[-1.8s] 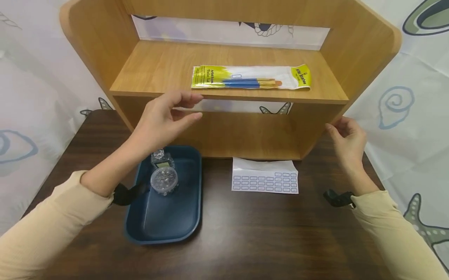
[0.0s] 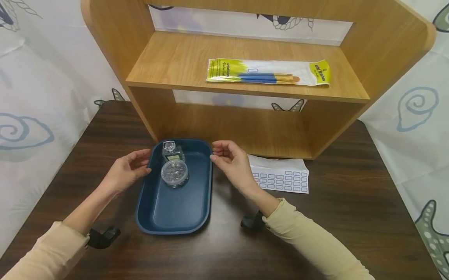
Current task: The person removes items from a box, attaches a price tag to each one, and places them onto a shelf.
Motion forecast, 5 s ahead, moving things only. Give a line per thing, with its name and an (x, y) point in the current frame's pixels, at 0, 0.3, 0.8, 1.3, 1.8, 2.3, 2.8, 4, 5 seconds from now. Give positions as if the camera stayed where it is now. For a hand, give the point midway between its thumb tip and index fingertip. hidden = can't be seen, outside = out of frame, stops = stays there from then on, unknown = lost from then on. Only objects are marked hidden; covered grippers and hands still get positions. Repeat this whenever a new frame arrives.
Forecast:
round clear plastic container of metal pins: (175, 173) (175, 173) (175, 173) (173, 173) (173, 173) (173, 174) (184, 166) (262, 205) (262, 211)
right hand: (207, 151) (186, 161) (172, 169) (170, 171) (170, 172) (170, 173) (182, 165) (260, 205) (261, 208)

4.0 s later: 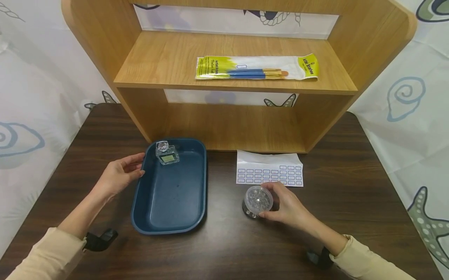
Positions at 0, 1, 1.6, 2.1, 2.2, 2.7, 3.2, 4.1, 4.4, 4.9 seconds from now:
left hand: (139, 164) (140, 163) (140, 164) (140, 163) (140, 163) (140, 163) (140, 163) (158, 152) (201, 153) (227, 153)
right hand: (255, 201) (256, 204) (297, 162) (293, 164) stops

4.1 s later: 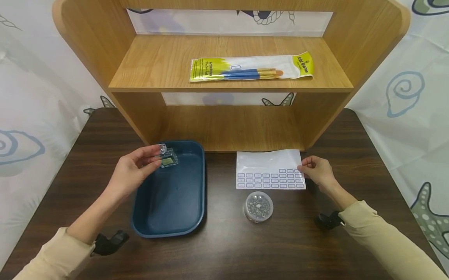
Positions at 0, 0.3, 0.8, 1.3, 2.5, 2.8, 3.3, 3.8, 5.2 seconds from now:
white sheet of blue-bordered price labels: (270, 170) (270, 170) (270, 169) (270, 168) (268, 165) (266, 164) (265, 163) (265, 160) (257, 163)
left hand: (156, 155) (198, 155) (225, 154) (228, 157) (229, 157) (225, 155) (224, 152) (228, 143) (262, 163)
right hand: (293, 167) (293, 167) (294, 166) (294, 165) (293, 162) (291, 161) (292, 161) (291, 161) (283, 160)

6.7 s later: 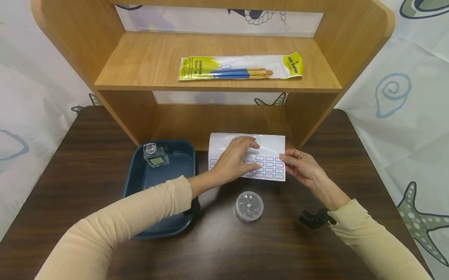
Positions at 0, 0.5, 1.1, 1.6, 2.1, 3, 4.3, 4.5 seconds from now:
white sheet of blue-bordered price labels: (247, 156) (246, 156) (250, 159) (248, 159) (248, 160) (247, 165) (247, 169) (250, 170)

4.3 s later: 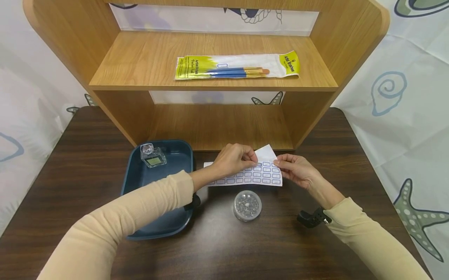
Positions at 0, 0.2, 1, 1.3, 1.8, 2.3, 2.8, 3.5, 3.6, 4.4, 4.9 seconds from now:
white sheet of blue-bordered price labels: (245, 168) (248, 169) (258, 170) stops
small blue-bordered price sticker: (257, 165) (257, 160) (245, 175) (245, 178) (250, 187) (250, 206) (247, 219) (245, 218) (245, 218) hidden hidden
left hand: (249, 163) (249, 160) (237, 175) (237, 179) (241, 187) (240, 206) (235, 218) (234, 217) (233, 216) (231, 199) (232, 198)
right hand: (268, 162) (271, 163) (281, 168) (286, 165) (260, 179) (249, 207) (246, 220) (247, 219) (247, 219) (245, 214) (245, 212)

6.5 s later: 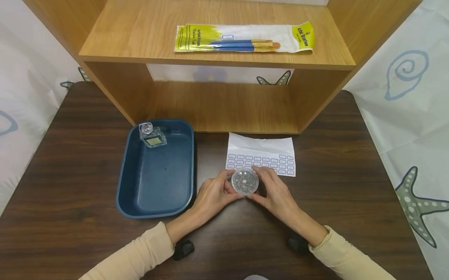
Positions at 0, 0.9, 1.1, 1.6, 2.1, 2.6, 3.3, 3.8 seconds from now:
left hand: (233, 183) (217, 162) (194, 143) (121, 108) (99, 96) (101, 97) (99, 91) (96, 91)

